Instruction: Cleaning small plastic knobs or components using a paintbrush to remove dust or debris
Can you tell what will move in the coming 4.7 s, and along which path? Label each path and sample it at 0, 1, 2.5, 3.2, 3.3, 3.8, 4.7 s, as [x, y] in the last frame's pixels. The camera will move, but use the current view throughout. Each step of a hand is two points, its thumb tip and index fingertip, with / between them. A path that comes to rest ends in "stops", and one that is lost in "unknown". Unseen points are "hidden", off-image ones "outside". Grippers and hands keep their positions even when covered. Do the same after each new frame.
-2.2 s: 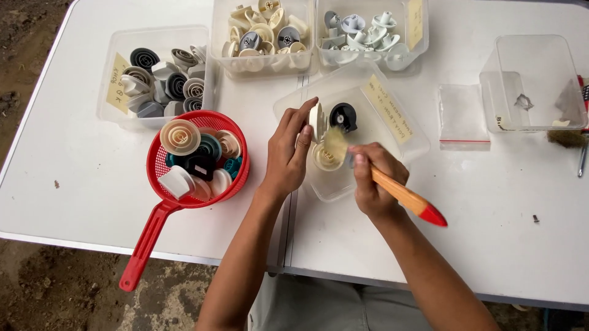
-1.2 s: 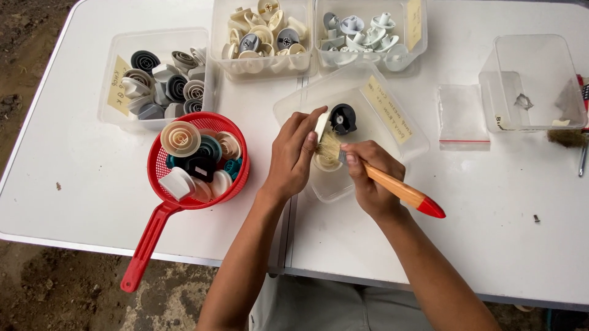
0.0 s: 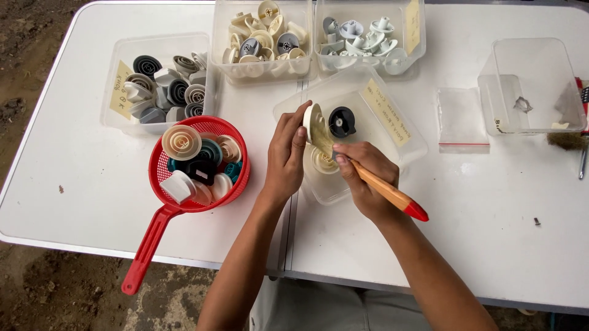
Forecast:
paintbrush with red-tipped wooden handle: [366, 176] [395, 162] [385, 174] [376, 180] [384, 171] [366, 177] [373, 173]
left hand: [298, 127]/[307, 101] [295, 125]/[307, 96] [319, 140]/[309, 105] [317, 148]/[313, 103] [323, 147]/[315, 105] [319, 144]/[318, 107] [320, 150]/[323, 113]
right hand: [341, 156]/[335, 148] [382, 142]/[370, 133] [357, 152]/[346, 154] [352, 154]/[343, 154] [370, 148]/[363, 140] [344, 152]/[339, 142] [355, 146]/[348, 141]

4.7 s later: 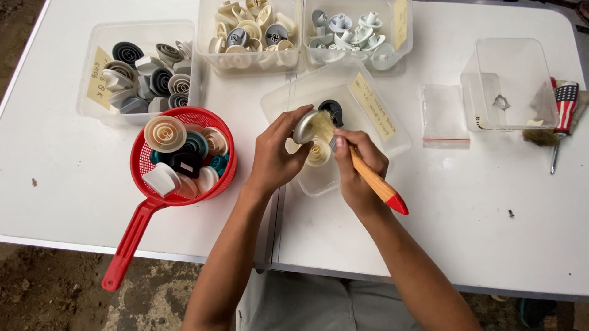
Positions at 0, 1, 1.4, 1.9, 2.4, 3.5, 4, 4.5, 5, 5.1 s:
paintbrush with red-tipped wooden handle: [360, 166] [367, 161] [361, 160] [367, 161] [372, 160] [369, 160] [365, 165] [370, 166] [376, 160] [373, 159]
left hand: [308, 143]/[311, 106] [313, 146]/[313, 108] [310, 143]/[313, 110] [309, 140]/[315, 110] [297, 136]/[318, 114] [302, 132]/[300, 106] [297, 131]/[298, 98] [300, 134]/[301, 104] [296, 135]/[307, 111] [298, 132]/[305, 106]
right hand: [342, 139]/[336, 134] [353, 137]/[351, 131] [345, 137]/[345, 128] [352, 139]/[352, 129] [361, 135]/[352, 130] [351, 138]/[344, 130] [347, 139]/[338, 135] [356, 140]/[347, 134] [353, 142]/[335, 144] [356, 143]/[345, 132]

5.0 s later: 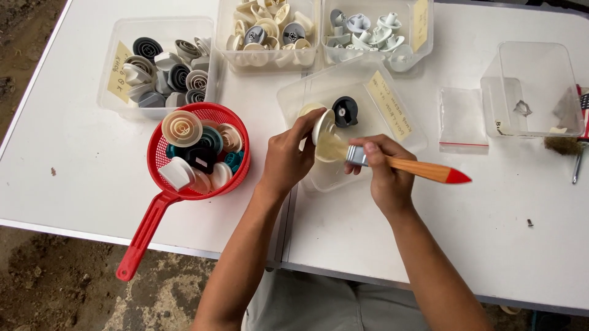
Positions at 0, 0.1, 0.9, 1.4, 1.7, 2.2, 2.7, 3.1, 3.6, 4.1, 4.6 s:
paintbrush with red-tipped wooden handle: [391, 163] [388, 162] [386, 166] [379, 175] [388, 179] [378, 176] [377, 186] [385, 170] [376, 177] [388, 170] [399, 173]
left hand: [310, 135]/[323, 112] [313, 132]/[321, 106] [312, 129]/[316, 100] [310, 126]/[316, 99] [307, 127]/[316, 102] [309, 130]/[319, 105] [312, 136]/[324, 116] [313, 139]/[327, 118] [314, 132]/[322, 109] [311, 127]/[317, 102] [322, 129]/[309, 97]
right hand: [369, 144]/[350, 145] [372, 145]/[361, 133] [373, 140]/[367, 134] [363, 151]/[358, 142] [371, 150]/[360, 147] [359, 152]/[349, 145] [348, 157]/[338, 161] [368, 139]/[357, 142] [351, 153]/[341, 146] [370, 147]/[359, 138] [387, 148]/[379, 136]

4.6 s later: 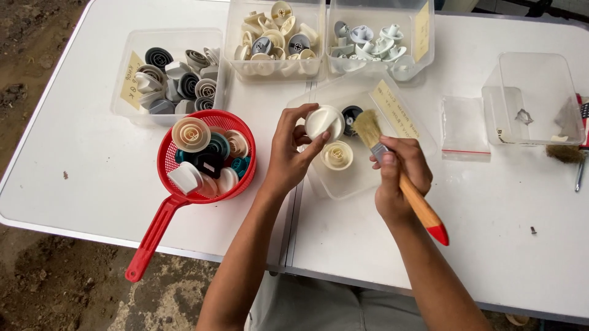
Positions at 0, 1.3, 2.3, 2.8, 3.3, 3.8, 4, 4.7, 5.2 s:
paintbrush with red-tipped wooden handle: [402, 178] [377, 182] [373, 182] [403, 163] [403, 165] [382, 169] [385, 171] [384, 166] [385, 175]
white round plastic knob: [324, 124] [338, 124] [334, 126] [337, 132] [350, 134] stops
translucent beige round knob: [190, 134] [190, 134] [190, 134] [190, 134] [190, 134] [190, 127] [228, 114] [341, 123] [336, 123]
left hand: [326, 135]/[315, 104] [329, 142]/[327, 116] [330, 143]/[327, 117] [329, 147]/[335, 126] [290, 132]/[307, 126] [197, 139]/[178, 112] [250, 128]/[221, 91] [347, 143]/[335, 98] [330, 147]/[336, 103]
right hand: [391, 153]/[383, 142] [357, 155]/[351, 154] [353, 154]/[351, 159] [394, 130]/[385, 132] [391, 136]/[380, 135] [367, 141]/[357, 144] [372, 144]/[362, 141] [368, 143]/[371, 129] [363, 155]/[356, 148]

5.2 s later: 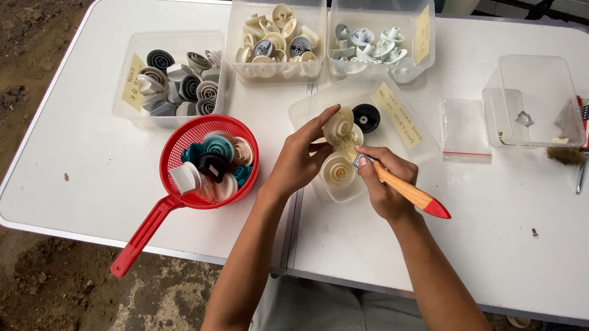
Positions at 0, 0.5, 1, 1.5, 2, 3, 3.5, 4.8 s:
paintbrush with red-tipped wooden handle: [387, 177] [391, 173] [384, 186] [399, 170] [393, 176] [404, 174] [397, 178] [382, 184]
translucent beige round knob: [338, 126] [340, 129] [340, 127] [350, 138] [343, 131] [340, 133] [347, 136] [329, 129]
left hand: [331, 150]/[337, 106] [337, 148]/[343, 109] [333, 147]/[341, 107] [338, 155]/[356, 121] [339, 153]/[342, 114] [343, 155]/[332, 105] [337, 148]/[353, 129] [330, 151]/[327, 108]
right hand: [364, 158]/[357, 151] [371, 155]/[363, 151] [362, 160]/[357, 158] [382, 146]/[373, 138] [370, 153]/[361, 153] [385, 149]/[378, 139] [368, 157]/[355, 158] [354, 161]/[351, 158]

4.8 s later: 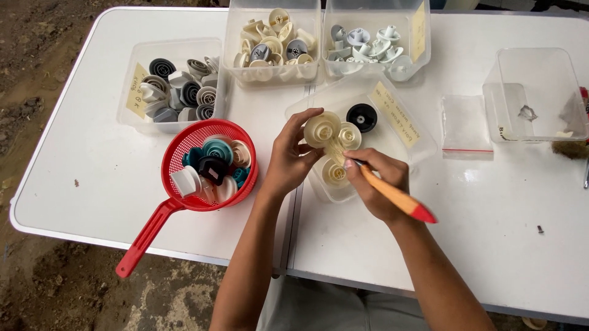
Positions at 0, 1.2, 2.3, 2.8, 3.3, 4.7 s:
paintbrush with red-tipped wooden handle: [377, 183] [367, 171] [381, 167] [390, 172] [408, 161] [364, 181]
translucent beige round knob: [322, 131] [330, 134] [338, 129] [336, 135] [330, 136] [319, 136]
left hand: [325, 151]/[321, 109] [315, 141]/[325, 116] [326, 142]/[323, 109] [338, 158]/[334, 114] [338, 151]/[332, 112] [304, 126]/[332, 124]
right hand: [348, 161]/[346, 158] [345, 152]/[348, 144] [357, 145]/[361, 137] [365, 150]/[361, 149] [376, 148]/[370, 147] [338, 162]/[336, 158]

